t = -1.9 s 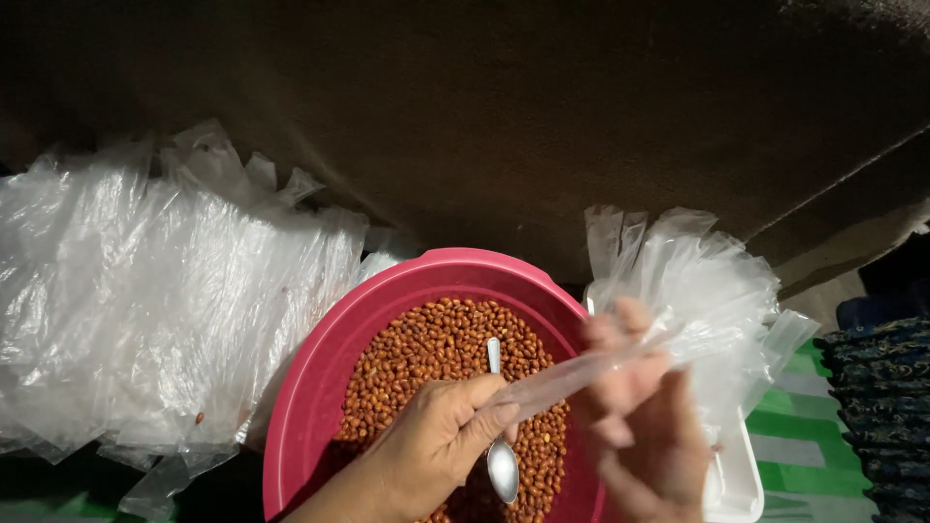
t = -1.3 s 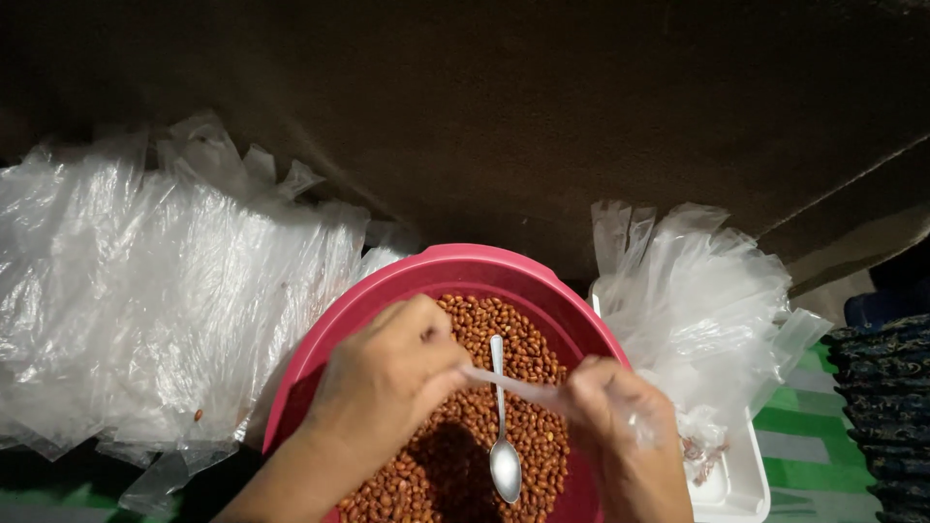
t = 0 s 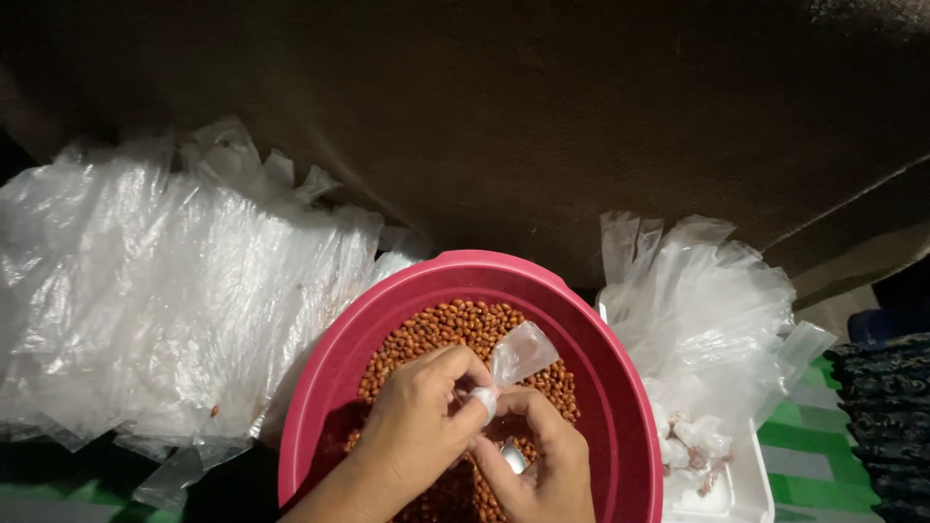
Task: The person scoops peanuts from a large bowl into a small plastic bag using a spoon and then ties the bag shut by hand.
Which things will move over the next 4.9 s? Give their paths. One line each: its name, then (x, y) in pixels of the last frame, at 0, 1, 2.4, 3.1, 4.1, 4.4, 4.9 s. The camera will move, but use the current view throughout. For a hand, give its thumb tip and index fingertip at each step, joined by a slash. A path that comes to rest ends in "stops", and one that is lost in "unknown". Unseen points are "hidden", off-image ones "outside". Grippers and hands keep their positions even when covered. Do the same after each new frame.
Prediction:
metal spoon: (510, 450) (510, 450) (510, 450) (510, 450) (521, 414) (571, 383) (698, 311)
small clear plastic bag: hidden hidden (270, 270) (471, 345) (473, 348) (470, 344) (477, 362)
left hand: (487, 396)/(481, 395) (507, 402)/(504, 410) (273, 263)/(271, 275) (491, 359)/(471, 349) (496, 380)/(488, 321) (490, 356)/(494, 318) (499, 383)/(500, 319)
right hand: (474, 431)/(483, 413) (500, 415)/(499, 408) (550, 389)/(559, 370) (513, 365)/(520, 334) (512, 361)/(504, 362) (597, 331)/(583, 333) (773, 263)/(764, 261)

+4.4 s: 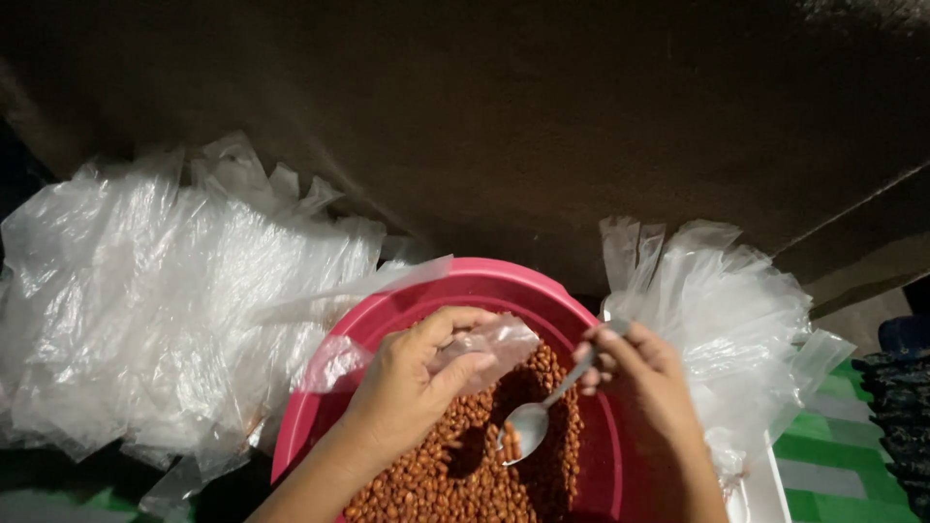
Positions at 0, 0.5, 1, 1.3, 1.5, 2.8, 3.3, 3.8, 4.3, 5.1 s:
metal spoon: (559, 391) (672, 316) (609, 327) (572, 336) (525, 378) (520, 445) stops
small clear plastic bag: (468, 352) (474, 369) (484, 367) (479, 362) (481, 364) (487, 363) (518, 356) (547, 332) (536, 354) (511, 385)
left hand: (488, 364)/(492, 326) (497, 391)/(497, 326) (499, 386)/(499, 318) (492, 382)/(497, 320) (490, 384)/(498, 321) (490, 373)/(489, 306) (499, 388)/(493, 306) (507, 373)/(529, 352) (526, 379)/(502, 394) (522, 388)/(509, 392)
right hand: (601, 339)/(586, 341) (774, 268)/(765, 265) (711, 296)/(701, 299) (623, 298)/(615, 302) (544, 341)/(538, 344) (568, 364)/(562, 337) (598, 312)/(599, 314) (658, 289)/(651, 296) (571, 325)/(553, 321) (521, 355)/(522, 351)

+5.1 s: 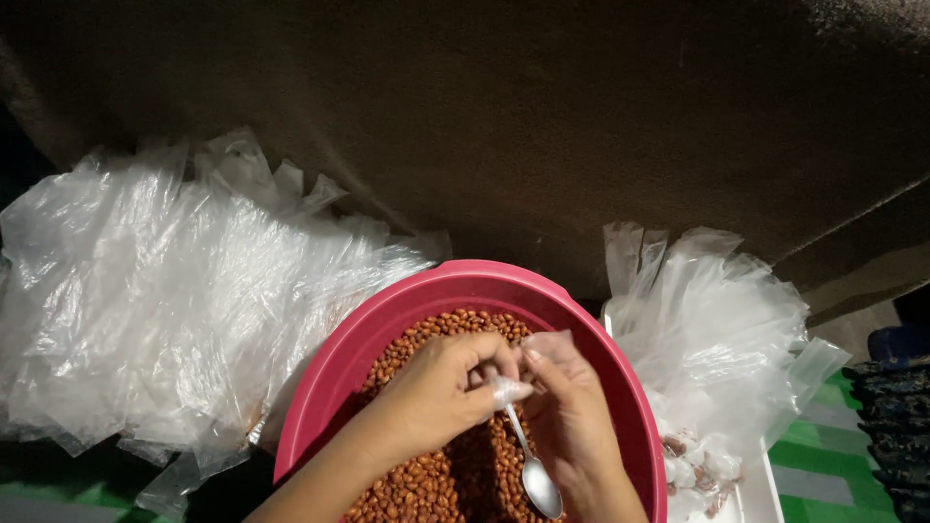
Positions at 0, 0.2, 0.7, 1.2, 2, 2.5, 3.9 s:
small clear plastic bag: (511, 384) (508, 371) (495, 345) (515, 356) (739, 440) hidden hidden
left hand: (522, 386)/(509, 390) (511, 375)/(510, 371) (487, 352)/(487, 358) (515, 366)/(512, 366) (317, 253)/(320, 231) (312, 288)/(304, 286) (509, 347)/(509, 321)
right hand: (522, 354)/(523, 350) (536, 351)/(540, 352) (502, 378)/(529, 341) (523, 367)/(522, 361) (754, 425)/(756, 428) (722, 405)/(723, 389) (491, 392)/(475, 368)

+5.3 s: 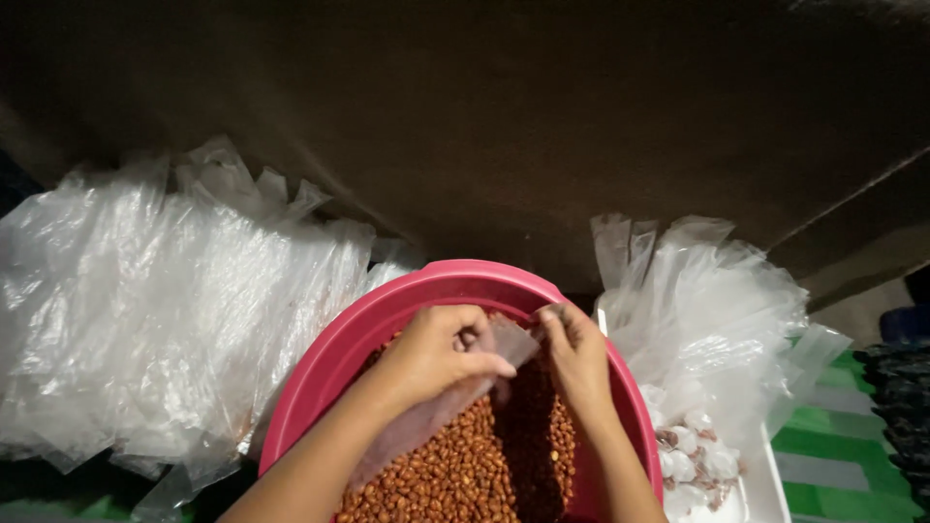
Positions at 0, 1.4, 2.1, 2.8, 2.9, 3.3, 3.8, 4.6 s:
metal spoon: (523, 356) (644, 319) (649, 311) (673, 334) (669, 335) (651, 334) (641, 338) (644, 348)
small clear plastic bag: (443, 407) (450, 401) (452, 389) (481, 362) (487, 355) (492, 364) stops
left hand: (513, 381)/(494, 357) (506, 389)/(506, 350) (506, 368)/(511, 342) (506, 354)/(515, 329) (500, 353)/(518, 329) (499, 363)/(523, 330) (508, 372)/(527, 318) (502, 365)/(525, 310)
right hand: (547, 312)/(536, 317) (748, 286)/(723, 286) (779, 279)/(753, 280) (826, 316)/(791, 317) (825, 316)/(790, 315) (788, 318)/(757, 320) (791, 324)/(761, 323) (788, 337)/(761, 335)

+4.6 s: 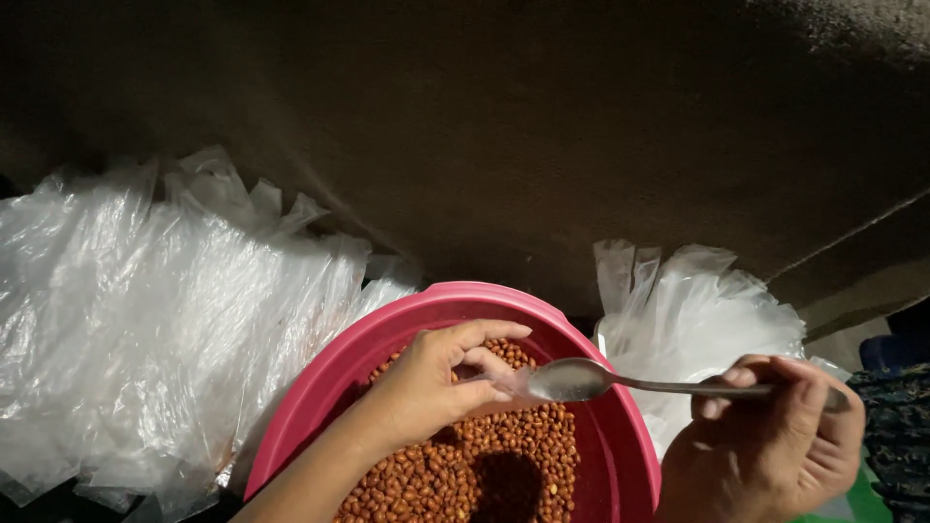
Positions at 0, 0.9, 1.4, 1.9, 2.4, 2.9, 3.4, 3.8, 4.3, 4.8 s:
metal spoon: (671, 388) (650, 380) (521, 378) (603, 378) (657, 317) (662, 321) (644, 322) (647, 341) (528, 400) (670, 339)
small clear plastic bag: (494, 392) (496, 400) (484, 373) (482, 375) (471, 391) (477, 386) (469, 397) (472, 393) (460, 367) (476, 382)
left hand: (505, 392)/(529, 334) (505, 398)/(528, 336) (488, 370)/(504, 316) (491, 369)/(505, 307) (497, 373)/(512, 310) (499, 371)/(510, 309) (507, 380)/(514, 311) (504, 376)/(518, 311) (492, 344)/(499, 296) (499, 369)/(503, 306)
right hand: (809, 376)/(779, 372) (782, 366)/(750, 362) (543, 332)/(535, 352) (678, 325)/(665, 324) (762, 272)/(742, 279) (771, 275)/(749, 279) (754, 274)/(732, 278) (768, 340)/(737, 324) (545, 365)/(537, 377) (782, 302)/(764, 300)

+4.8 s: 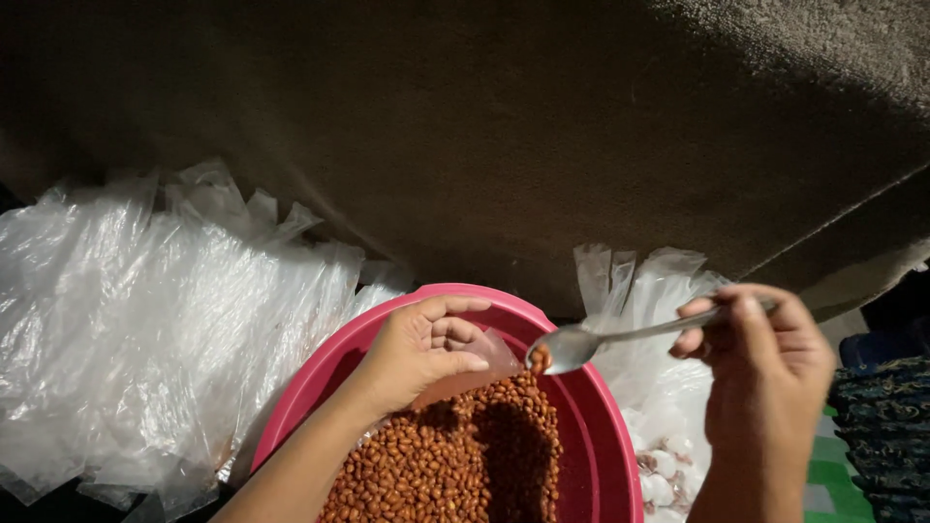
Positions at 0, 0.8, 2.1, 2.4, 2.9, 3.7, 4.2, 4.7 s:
metal spoon: (639, 334) (586, 399) (492, 468) stops
small clear plastic bag: (462, 378) (463, 376) (520, 376) (494, 387) (472, 390) (495, 411) (492, 406) (491, 373)
left hand: (483, 365)/(487, 307) (487, 365)/(490, 307) (523, 401)/(491, 401) (488, 405)/(474, 397) (446, 381)/(451, 387) (495, 403)/(494, 401) (497, 413)/(495, 413) (480, 383)/(488, 382)
right hand: (735, 298)/(720, 296) (634, 340)/(614, 336) (648, 366)/(648, 353) (525, 393)/(534, 364) (500, 421)/(507, 428) (506, 399)/(490, 402) (510, 389)/(514, 385) (485, 403)/(498, 395)

